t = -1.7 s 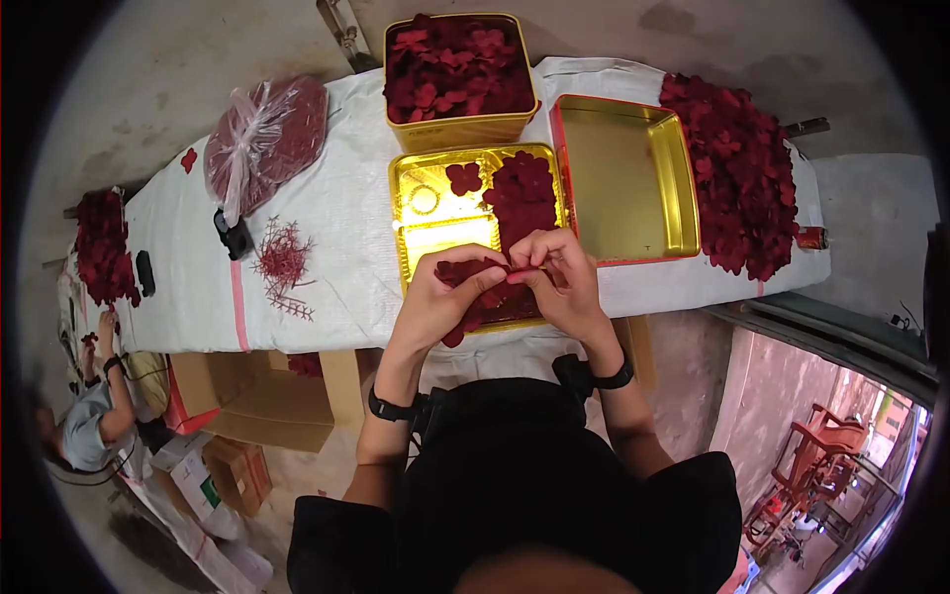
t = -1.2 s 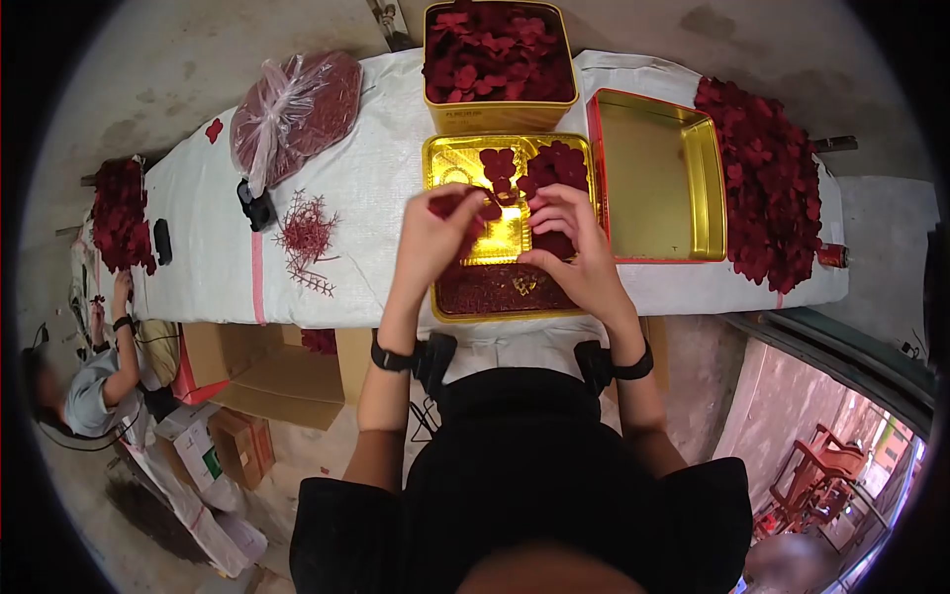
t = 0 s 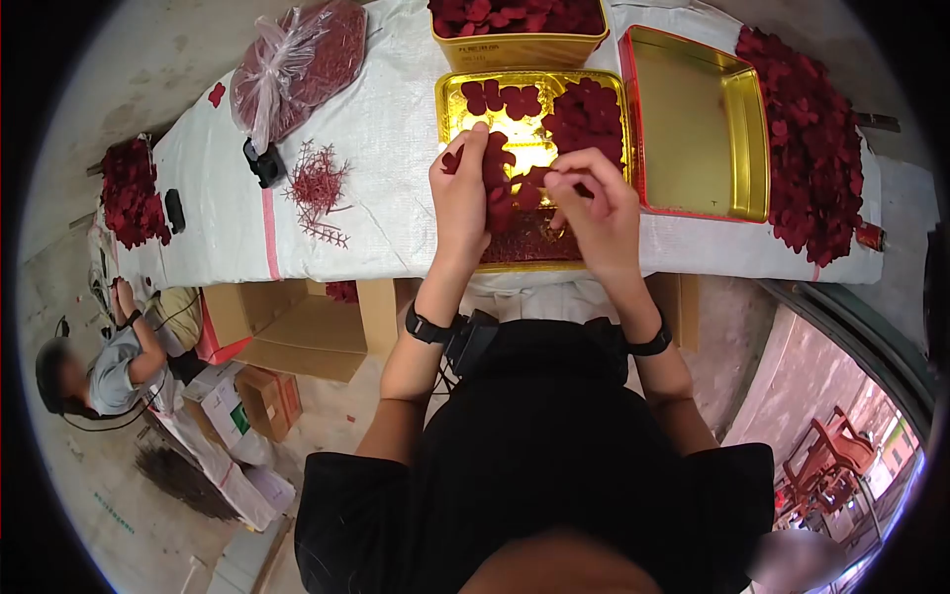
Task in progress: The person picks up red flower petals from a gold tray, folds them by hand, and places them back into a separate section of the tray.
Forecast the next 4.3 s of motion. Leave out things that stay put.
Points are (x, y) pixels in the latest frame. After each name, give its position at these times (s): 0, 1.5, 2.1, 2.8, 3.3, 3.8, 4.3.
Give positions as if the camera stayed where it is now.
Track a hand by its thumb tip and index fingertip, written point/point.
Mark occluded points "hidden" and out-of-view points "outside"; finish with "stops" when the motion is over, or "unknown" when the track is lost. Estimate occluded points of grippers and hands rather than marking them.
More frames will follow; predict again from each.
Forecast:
bunch of red fabric petals: (491, 178) (484, 237) (483, 230) (511, 230) (513, 231) (515, 234) (508, 221)
red four-lobed fabric flower: (531, 186) (529, 208) (526, 201) (564, 203) (567, 203) (571, 196) (561, 186)
left hand: (480, 121)/(496, 143) (519, 212)/(509, 214) (523, 206)/(517, 207) (558, 211)/(553, 202) (559, 215)/(547, 209) (559, 211)/(548, 200) (548, 198)/(537, 194)
right hand: (546, 180)/(548, 172) (568, 241)/(569, 230) (562, 241)/(570, 234) (577, 211)/(575, 197) (577, 209)/(576, 195) (577, 204)/(603, 185) (573, 192)/(602, 168)

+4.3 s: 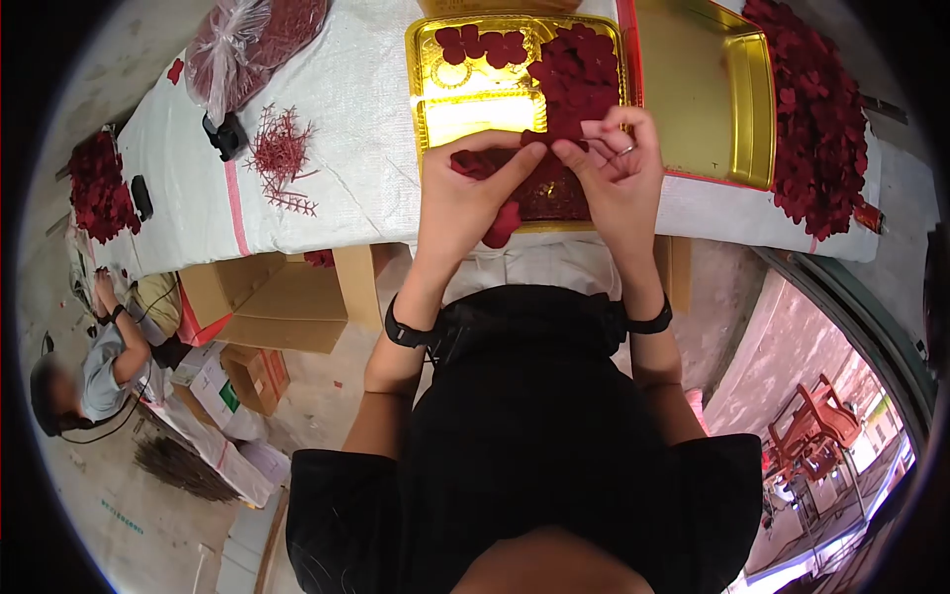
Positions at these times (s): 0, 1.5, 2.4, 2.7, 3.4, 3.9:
bunch of red fabric petals: (488, 181) (444, 159) (461, 164) (455, 161) (469, 171) (469, 174)
red four-lobed fabric flower: (551, 141) (471, 69) stops
red four-lobed fabric flower: hidden (524, 145) (515, 125) (502, 115) (530, 129) (538, 131)
left hand: (535, 154)/(522, 150) (458, 96)/(485, 114) (510, 133)/(502, 133) (497, 116)/(487, 112) (525, 139)/(513, 135) (526, 144)/(515, 142)
right hand: (564, 148)/(599, 122) (555, 139)/(565, 111) (518, 210)/(522, 196) (537, 208)/(532, 197) (558, 139)/(548, 120) (550, 149)/(577, 114)

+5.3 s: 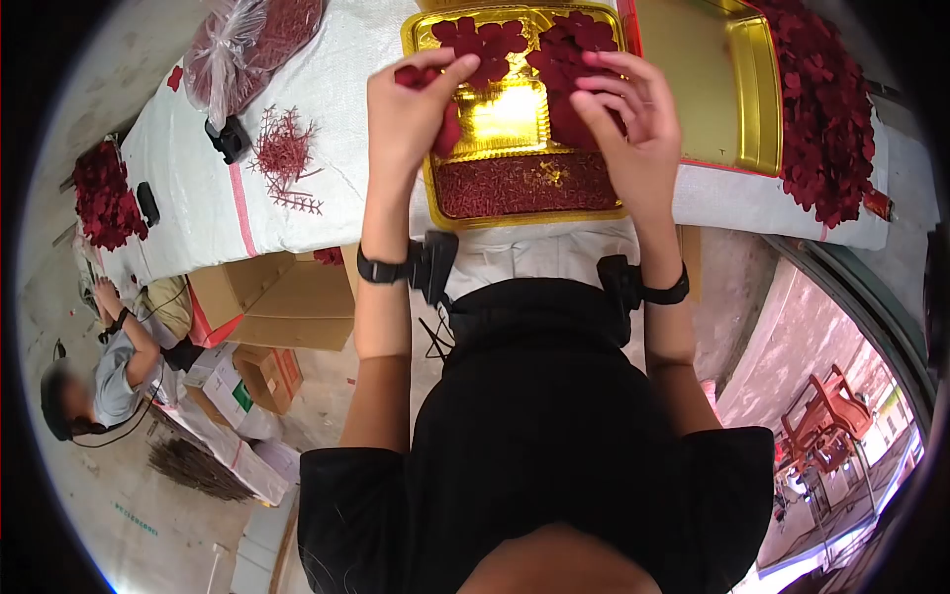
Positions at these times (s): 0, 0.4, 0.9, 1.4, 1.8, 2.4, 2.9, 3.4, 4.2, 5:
bunch of red fabric petals: (435, 104) (462, 62) (482, 125) (492, 158) (476, 176) (440, 163) (439, 161) (456, 168) (476, 171) (479, 170)
red four-lobed fabric flower: hidden hidden (506, 95) (541, 137) (545, 132) (483, 105) (483, 108) (511, 125) (552, 128) (554, 130)
left hand: (474, 62)/(457, 62) (486, 43)/(470, 47) (469, 29)/(537, 74) (511, 95)/(537, 115) (523, 132)/(532, 137) (472, 112)/(472, 118) (471, 113)/(468, 110) (498, 132)/(487, 130) (534, 148)/(525, 140) (539, 152)/(527, 145)
right hand: (582, 94)/(603, 57) (582, 127)/(584, 107) (542, 133)/(547, 107) (542, 146)/(548, 128) (575, 124)/(570, 122) (512, 200)/(519, 190) (525, 199)/(528, 194) (588, 161)/(575, 142) (558, 155)/(565, 133) (561, 156)/(566, 136)

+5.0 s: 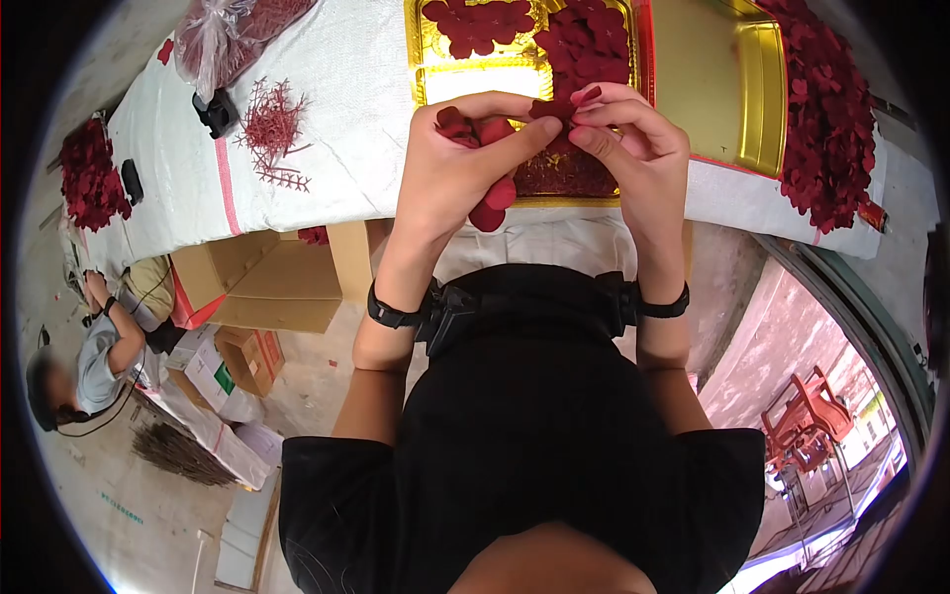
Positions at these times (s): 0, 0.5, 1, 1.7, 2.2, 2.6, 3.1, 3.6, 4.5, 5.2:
bunch of red fabric petals: (482, 148) (488, 151) (485, 162) (480, 169) (483, 157) (458, 71) (455, 34) (501, 73) (440, 118) (445, 123)
red four-lobed fabric flower: (566, 111) (567, 119) (575, 131) (562, 142) (565, 141) (522, 41) (489, 19) stops
red four-lobed fabric flower: hidden hidden hidden hidden hidden hidden hidden (521, 98) (510, 92) (508, 84)
left hand: (548, 133)/(535, 125) (552, 137)/(542, 128) (539, 136)/(545, 126) (531, 148)/(540, 135) (535, 138)/(544, 125) (503, 40)/(494, 38) (480, 9)/(458, 13) outside/(519, 45) (504, 95)/(500, 97) (499, 88)/(504, 92)
right hand: (570, 139)/(577, 119) (571, 144)/(586, 120) (564, 142)/(614, 126) (561, 143)/(567, 119) (582, 135)/(574, 122) (571, 114)/(600, 63) (574, 131)/(586, 95) (522, 128)/(549, 90) (553, 174)/(557, 152) (553, 185)/(553, 174)

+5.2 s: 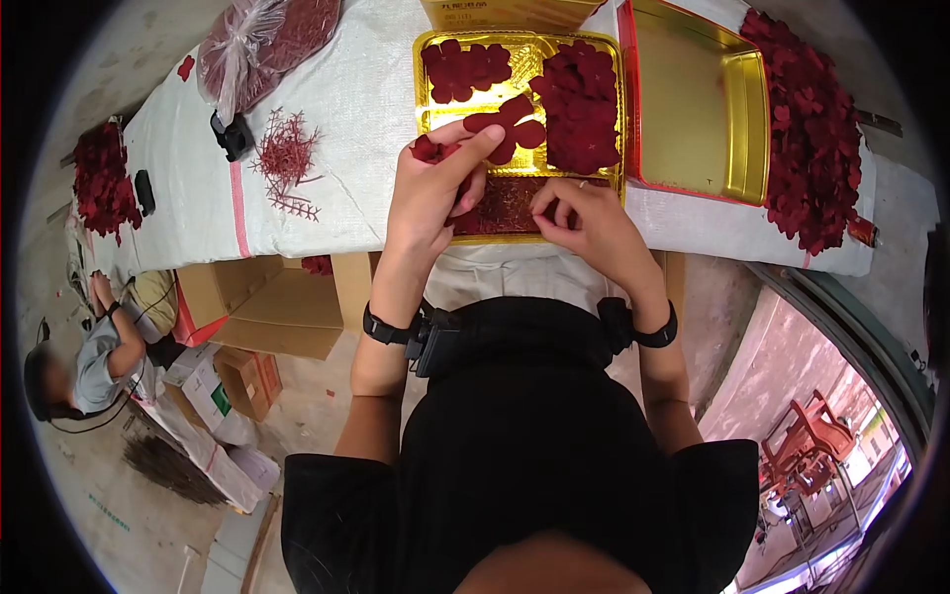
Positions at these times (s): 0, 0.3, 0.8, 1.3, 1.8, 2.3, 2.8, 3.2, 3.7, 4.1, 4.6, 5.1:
bunch of red fabric petals: (448, 163) (448, 161) (469, 181) (467, 178) (466, 179) (471, 183) (478, 188) (478, 194) (477, 231) (486, 280) (470, 269) (474, 253)
red four-lobed fabric flower: (505, 129) (506, 127) (541, 141) (541, 148) (545, 150) (552, 146) (561, 151) (570, 155) (573, 194) (583, 230) (584, 229) (585, 249)
left hand: (496, 133)/(501, 136) (505, 131)/(505, 137) (533, 156)/(533, 152) (530, 155)/(529, 149) (530, 158)/(530, 140) (532, 167)/(538, 140) (539, 168)/(544, 144) (540, 171)/(546, 150) (534, 195)/(549, 168) (543, 220)/(559, 202) (539, 218)/(562, 202) (552, 236)/(572, 228)
right hand: (545, 221)/(546, 211) (548, 225)/(538, 210) (561, 163)/(579, 134) (561, 166)/(596, 147) (561, 166)/(590, 145) (567, 163)/(587, 147) (577, 160)/(595, 143) (568, 169)/(569, 130) (598, 180)/(596, 179) (586, 197)/(606, 208) (608, 196)/(602, 201) (584, 220)/(599, 234)

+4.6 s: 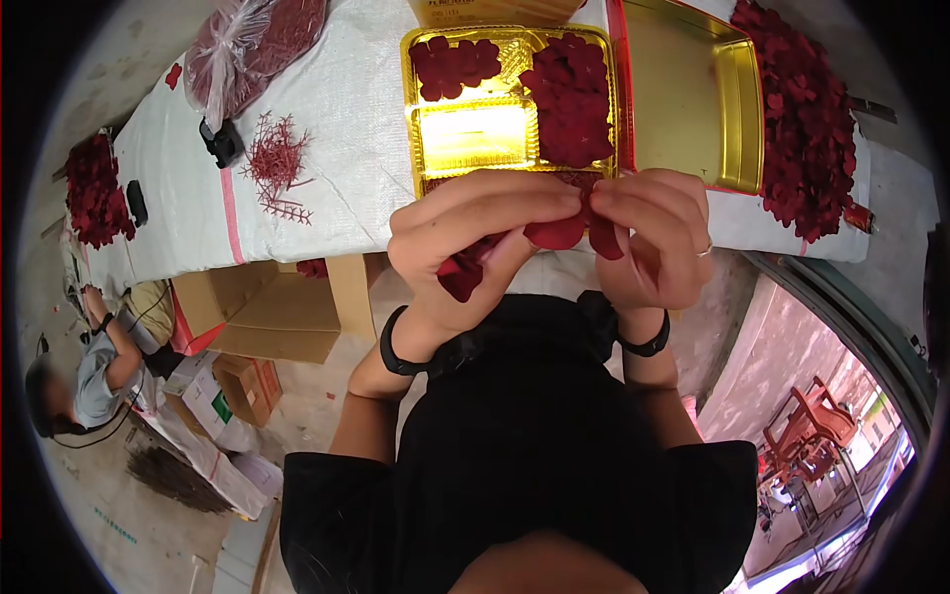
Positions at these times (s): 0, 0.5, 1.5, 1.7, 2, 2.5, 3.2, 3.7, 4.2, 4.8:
bunch of red fabric petals: (465, 269) (468, 252) (465, 198) (431, 143) (418, 155) (465, 178) (456, 175) (479, 213) (466, 194) (458, 181)
red four-lobed fabric flower: (580, 224) (582, 244) (539, 168) (507, 119) (484, 59) stops
red four-lobed fabric flower: hidden hidden hidden hidden hidden (476, 152) (504, 133) (536, 172) (526, 168) (517, 174)
left hand: (533, 214)/(557, 197) (548, 232)/(568, 224) (517, 179)/(524, 161) (483, 124)/(477, 112) (381, 89)/(451, 102) (402, 100)/(506, 129) (448, 118)/(498, 151) (519, 161)/(536, 172) (523, 187)/(516, 174) (515, 177)/(507, 161)
right hand: (604, 189)/(598, 195) (579, 215)/(596, 229) (550, 158)/(553, 144) (522, 114)/(527, 95) (529, 57)/(543, 27) (464, 165)/(468, 141) (534, 109)/(529, 106) (584, 190)/(597, 184) (562, 199)/(584, 183) (546, 215)/(548, 205)

